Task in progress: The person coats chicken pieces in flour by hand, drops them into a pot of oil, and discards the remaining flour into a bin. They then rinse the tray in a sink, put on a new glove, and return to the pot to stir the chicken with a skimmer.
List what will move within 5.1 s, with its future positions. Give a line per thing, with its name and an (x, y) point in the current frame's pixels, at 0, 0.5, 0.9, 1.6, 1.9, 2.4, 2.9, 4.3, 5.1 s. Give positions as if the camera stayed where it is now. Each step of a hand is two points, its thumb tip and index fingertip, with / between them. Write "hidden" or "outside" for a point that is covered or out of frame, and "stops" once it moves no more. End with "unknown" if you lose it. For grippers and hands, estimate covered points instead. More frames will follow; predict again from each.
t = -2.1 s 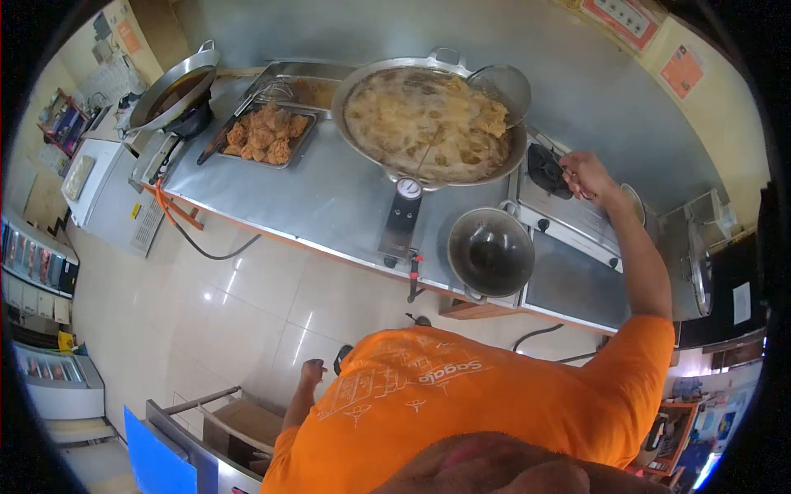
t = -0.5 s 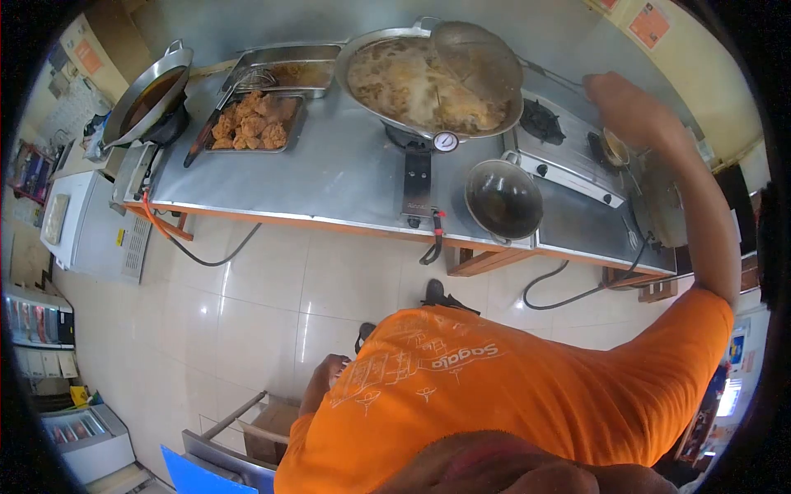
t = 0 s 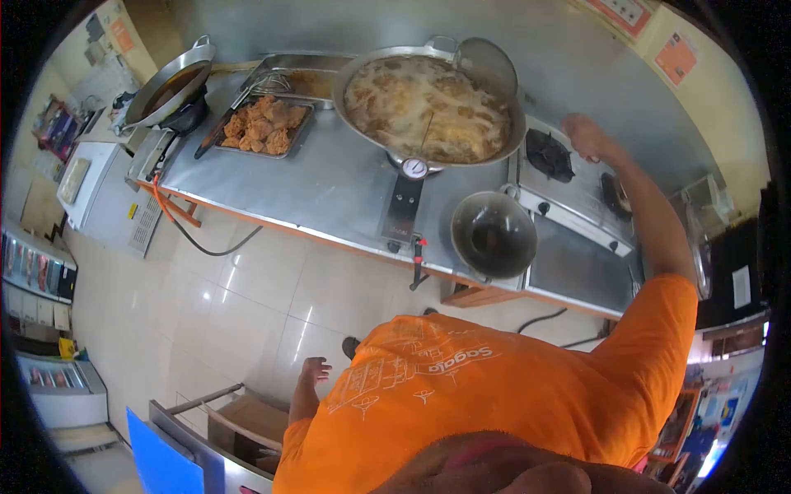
long-handled wire mesh skimmer: (504, 86) (499, 105) (508, 96) (512, 81) (512, 80) (473, 66) (416, 63) (508, 123) (525, 104)
left hand: (323, 364)/(328, 358) (385, 380)/(381, 375) (394, 373)/(389, 370) (334, 371)/(331, 364) (312, 377)/(311, 369) (300, 374)/(298, 366) (310, 383)/(308, 374) (374, 365)/(375, 352) (370, 359)/(366, 354)
right hand: (570, 132)/(567, 131) (547, 114)/(546, 121) (558, 109)/(556, 113) (574, 114)/(579, 122) (576, 112)/(575, 117) (519, 117)/(521, 122) (480, 128)/(479, 115) (558, 134)/(556, 140) (585, 137)/(583, 141)

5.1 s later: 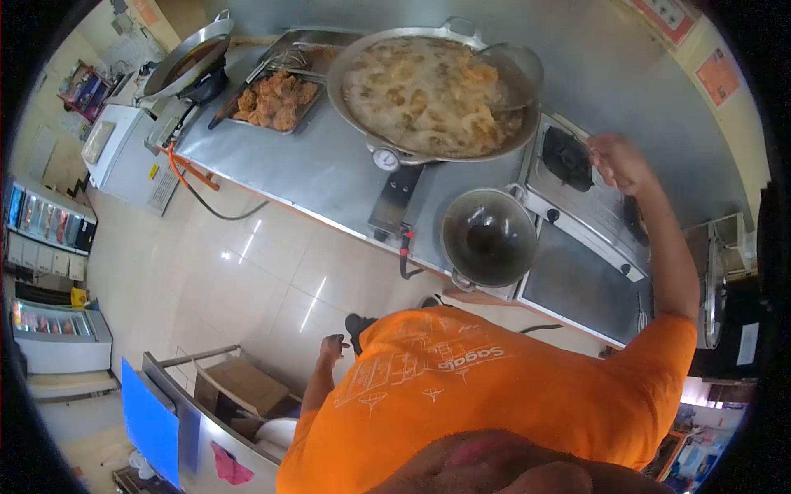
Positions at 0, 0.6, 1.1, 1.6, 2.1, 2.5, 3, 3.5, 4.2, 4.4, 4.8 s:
long-handled wire mesh skimmer: (525, 96) (523, 73) (458, 55) (522, 59) (479, 26) (468, 30) (466, 83) (475, 125) (497, 126) (493, 114) (503, 83)
left hand: (346, 343)/(345, 337) (295, 350)/(299, 350) (292, 346)/(297, 346) (321, 327)/(326, 328) (329, 347)/(334, 346) (267, 334)/(270, 337) (237, 297)/(242, 298) (325, 341)/(323, 333) (307, 333)/(306, 325) (293, 326)/(296, 324) (279, 320)/(282, 320)
right hand: (596, 143)/(592, 147) (583, 122)/(590, 137) (540, 95)/(543, 95) (600, 122)/(594, 113) (578, 104)/(574, 103) (535, 99)/(540, 101) (541, 119)/(543, 133) (537, 147)/(531, 154) (574, 172)/(566, 174) (574, 162)/(569, 167) (583, 123)/(580, 130)

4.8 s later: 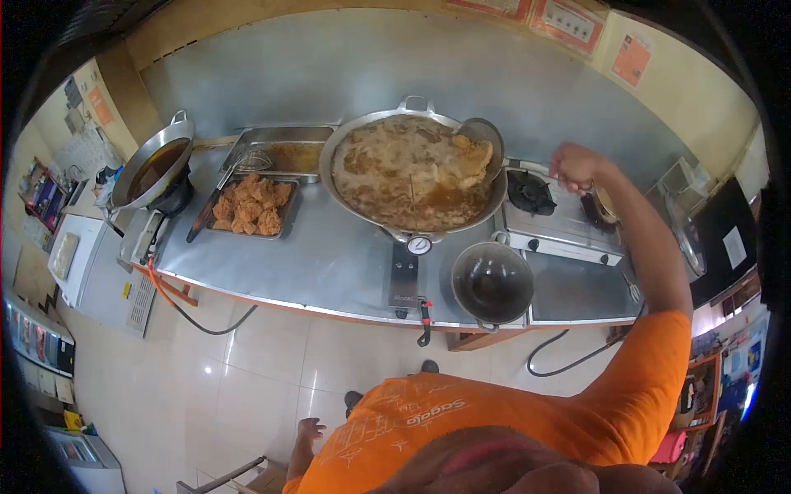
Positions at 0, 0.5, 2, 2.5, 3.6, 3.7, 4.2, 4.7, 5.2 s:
long-handled wire mesh skimmer: (497, 158) (505, 135) (499, 149) (490, 155) (508, 139) (500, 142) (536, 179) (503, 123) (468, 131)
left hand: (318, 420)/(319, 419) (366, 432)/(368, 432) (422, 448)/(422, 446) (447, 437)/(447, 433) (412, 463)/(416, 460) (413, 464)/(419, 462) (402, 462)/(404, 460) (412, 460)/(411, 460) (452, 450)/(456, 449)
right hand: (561, 172)/(560, 178) (571, 125)/(570, 126) (558, 158)/(552, 161) (529, 160)/(526, 163) (560, 157)/(565, 164) (556, 164)/(559, 165) (581, 207)/(575, 200) (569, 159)/(563, 151) (520, 128)/(521, 134)

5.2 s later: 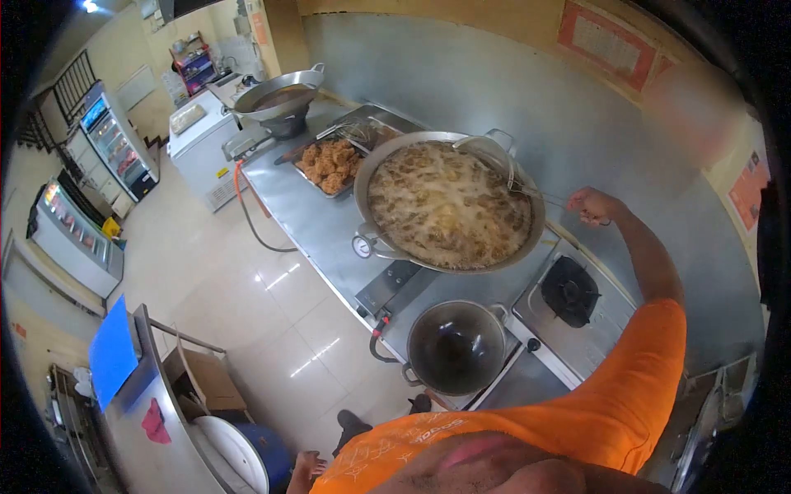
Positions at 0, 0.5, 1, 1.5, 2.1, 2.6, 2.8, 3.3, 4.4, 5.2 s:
long-handled wire mesh skimmer: (509, 180) (492, 188) (487, 186) (511, 179) (535, 190) (538, 195) (532, 204) (522, 196) (390, 96) (373, 157)
left hand: (317, 449)/(324, 453) (321, 446)/(327, 451) (302, 424)/(307, 427) (259, 399)/(264, 401) (299, 424)/(299, 415) (296, 415)/(301, 404) (275, 383)/(279, 380) (233, 338)/(237, 337) (220, 225)/(223, 228) (238, 225)/(237, 229)
right hand: (572, 204)/(572, 212) (559, 201)/(556, 208) (541, 220)/(539, 229) (529, 237)/(531, 249) (578, 248)/(581, 247) (573, 254)/(579, 257) (545, 258)/(552, 257) (498, 263)/(511, 253) (324, 134)/(328, 135) (327, 236)/(332, 235)

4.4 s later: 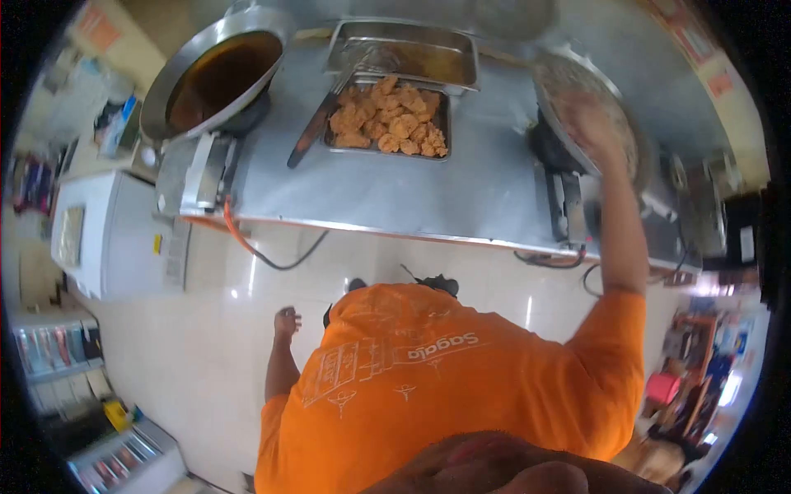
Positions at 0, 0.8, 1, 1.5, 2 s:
long-handled wire mesh skimmer: (525, 19) (448, 85) stops
left hand: (293, 309)/(297, 308) (316, 284)/(316, 290) (334, 279)/(332, 279) (386, 255)/(387, 258) (381, 309)/(384, 308)
right hand: (569, 106)/(563, 102) (521, 209)/(523, 204) (564, 255)/(564, 254) (574, 250)/(573, 258) (573, 245)/(572, 248)

